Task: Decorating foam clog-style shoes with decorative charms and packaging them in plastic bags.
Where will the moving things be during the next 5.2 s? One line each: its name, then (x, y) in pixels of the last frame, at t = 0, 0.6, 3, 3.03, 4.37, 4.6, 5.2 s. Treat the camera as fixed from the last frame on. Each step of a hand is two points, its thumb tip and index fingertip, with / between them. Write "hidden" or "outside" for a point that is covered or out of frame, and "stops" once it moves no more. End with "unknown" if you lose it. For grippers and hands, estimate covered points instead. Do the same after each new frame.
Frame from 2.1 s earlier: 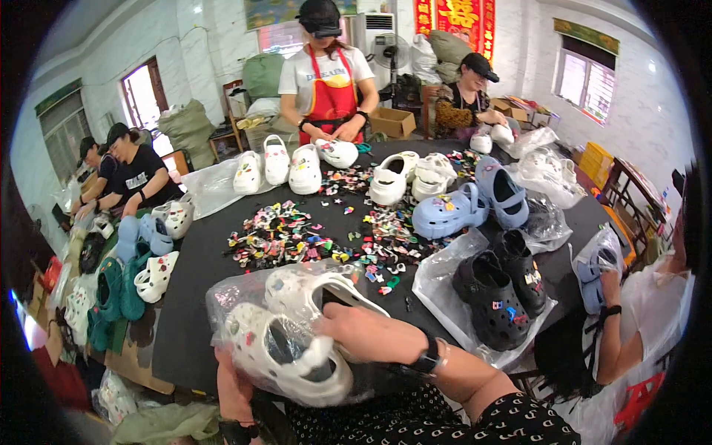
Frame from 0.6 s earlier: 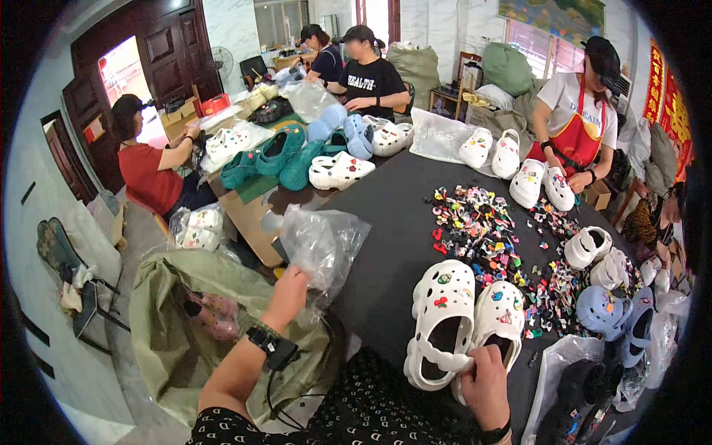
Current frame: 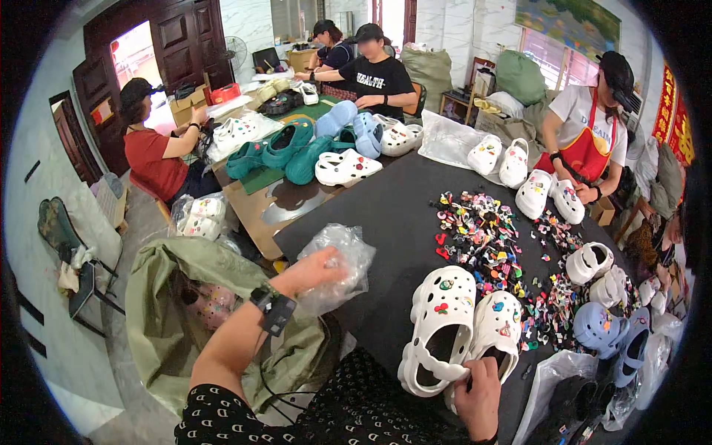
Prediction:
white clog with rainbow charm: (438, 328) (435, 328) (425, 299) (421, 296) (418, 270) stops
white clog with blue charm: (492, 339) (489, 338) (473, 329) (472, 327) (426, 329) stops
crumpled clear plastic bag: (334, 265) (314, 253) (178, 201) stops
left hand: (343, 280)/(341, 267) (333, 270)/(328, 266) (369, 285)/(377, 277) (371, 288)/(379, 279) (383, 297)/(403, 273) (414, 316)/(407, 311) (429, 328)/(443, 315)
right hand: (463, 382)/(467, 369) (465, 379)/(468, 368) (445, 363)/(461, 335) (441, 362)/(457, 333) (435, 388)/(447, 369) (454, 372)/(480, 344) (445, 358)/(469, 331)

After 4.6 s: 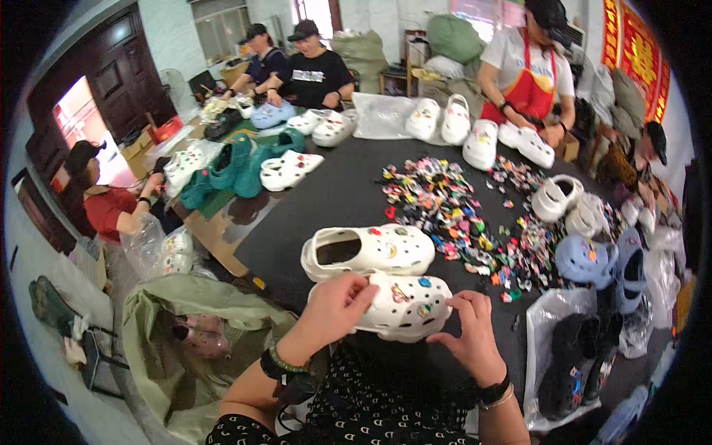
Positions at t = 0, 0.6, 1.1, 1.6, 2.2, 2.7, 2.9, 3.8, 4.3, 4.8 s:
white clog with blue charm: (389, 306) (391, 303) (387, 308) (383, 300) (384, 301) (382, 302) (385, 302) (375, 304) stops
left hand: (373, 293)/(367, 290) (396, 301)/(409, 286) (388, 317)/(408, 292) (379, 317)/(405, 282) (379, 314)/(403, 278) (385, 311)/(402, 280) (380, 308)/(396, 281) (375, 298)/(381, 285) (374, 306)/(382, 291) (374, 305)/(384, 290)
right hand: (434, 339)/(450, 305) (424, 327)/(438, 295) (421, 323)/(433, 297) (421, 310)/(425, 292) (424, 300)/(421, 292) (418, 315)/(421, 296) (447, 298)/(450, 281) (460, 260)/(468, 258) (440, 260)/(435, 249) (433, 272)/(430, 263)

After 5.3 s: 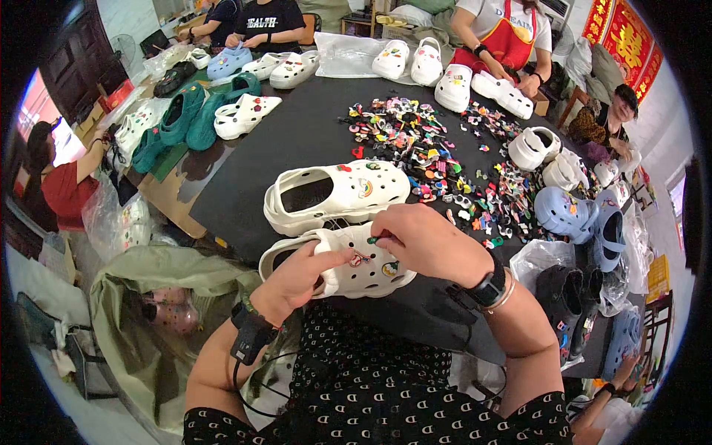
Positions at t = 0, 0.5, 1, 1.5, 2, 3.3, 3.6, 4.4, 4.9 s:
white clog with blue charm: (345, 261) (341, 262) (339, 262) (345, 273) (382, 264) (375, 262) stops
small green charm: (373, 239) (375, 251) (374, 237) (391, 228) (409, 218) (402, 248) (401, 254) (408, 253) (405, 258)
left hand: (348, 253)/(359, 243) (316, 225)/(352, 235) (338, 249)/(350, 236) (346, 276)/(362, 254) (393, 289)/(393, 262) (389, 285)/(393, 261) (388, 294)/(394, 259) (394, 283)/(396, 254) (389, 293)/(393, 262)
right hand: (383, 244)/(382, 235) (386, 254)/(385, 245) (380, 247)/(381, 236) (359, 245)/(330, 230) (414, 229)/(413, 216) (410, 262)/(399, 217) (408, 264)/(392, 223) (413, 255)/(413, 243) (411, 264)/(398, 223)

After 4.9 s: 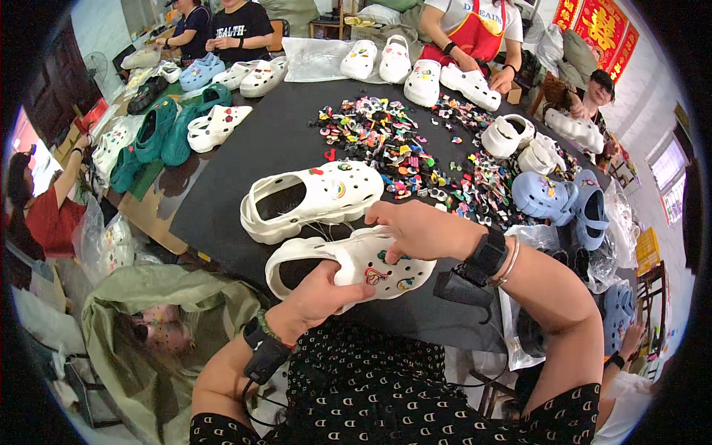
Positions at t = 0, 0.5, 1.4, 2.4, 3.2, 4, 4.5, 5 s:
white clog with rainbow charm: (313, 200) (313, 200) (313, 200) (313, 200) (313, 200) (319, 194) stops
white clog with blue charm: (354, 265) (352, 270) (355, 260) (351, 267) (329, 268) (324, 268) (335, 269) (335, 269)
small green charm: (384, 256) (380, 260) (384, 245) hidden (352, 246) stops
left hand: (372, 292)/(373, 261) (374, 297)/(376, 257) (376, 275)/(372, 249) (384, 285)/(386, 252) (316, 224)/(282, 219) (304, 169)/(311, 189) (322, 181)/(325, 180) (337, 187)/(342, 182)
right hand: (391, 262)/(375, 222) (388, 266)/(367, 229) (390, 251)/(397, 243) (394, 260)/(386, 220) (367, 283)/(356, 231) (358, 284)/(349, 238) (421, 238)/(412, 218) (403, 196)/(405, 184)

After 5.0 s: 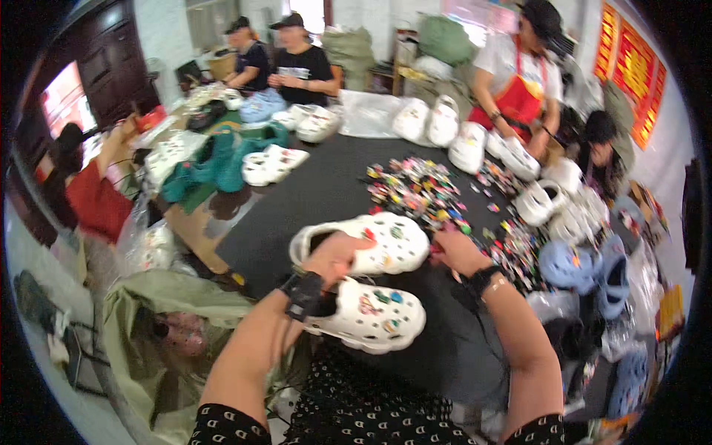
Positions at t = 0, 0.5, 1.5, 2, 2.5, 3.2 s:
small pink-red charm: (437, 254) (437, 253) (381, 237) (384, 239) (388, 239) (388, 243)
left hand: (376, 243)/(381, 238) (380, 243)/(382, 236) (378, 244)/(380, 235) (381, 246)/(383, 239) (384, 249)/(386, 240) (375, 257)/(374, 252)
right hand: (435, 257)/(439, 246) (446, 263)/(446, 253) (390, 234)/(385, 230) (388, 236)/(386, 231) (388, 235)/(375, 211) (385, 244)/(368, 210)

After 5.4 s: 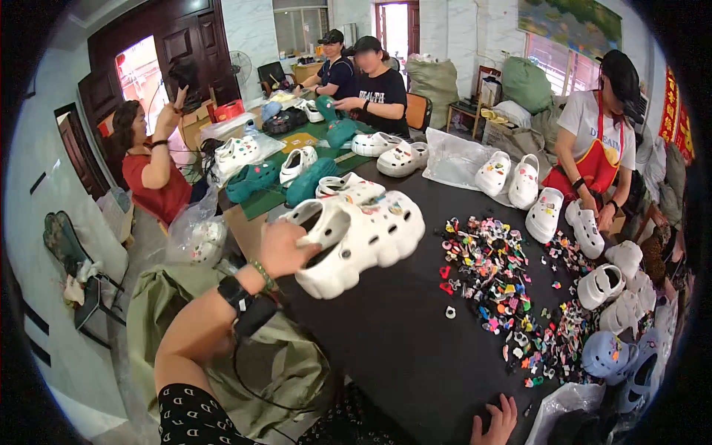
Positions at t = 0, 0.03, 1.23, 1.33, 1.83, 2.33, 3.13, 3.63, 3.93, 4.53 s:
white clog with rainbow charm: (337, 200) (331, 195) (274, 165) stops
white clog with blue charm: (362, 239) (357, 228) (298, 157) stops
pair of black clogs: (584, 431) (584, 431) (584, 431) (584, 431) outside outside (612, 389) (456, 374) (450, 389) (423, 390)
flat clear plastic bag: (562, 412) (562, 412) (562, 412) (562, 412) (562, 412) (550, 436) (507, 363) (291, 280) (296, 279) (282, 272)
left hand: (318, 252)/(303, 249) (317, 241)/(302, 238) (363, 332)/(369, 322) (377, 339)/(384, 329) (474, 404)/(489, 396) (508, 439)/(520, 436) (460, 298)/(449, 295) (274, 303)/(283, 286) (312, 318)/(295, 306) (286, 306)/(280, 294)
right hand: (480, 416)/(493, 405) (481, 416)/(493, 405) (472, 421)/(485, 409) (486, 438)/(498, 427) (567, 443)/(595, 424) (571, 430)/(596, 415) unknown

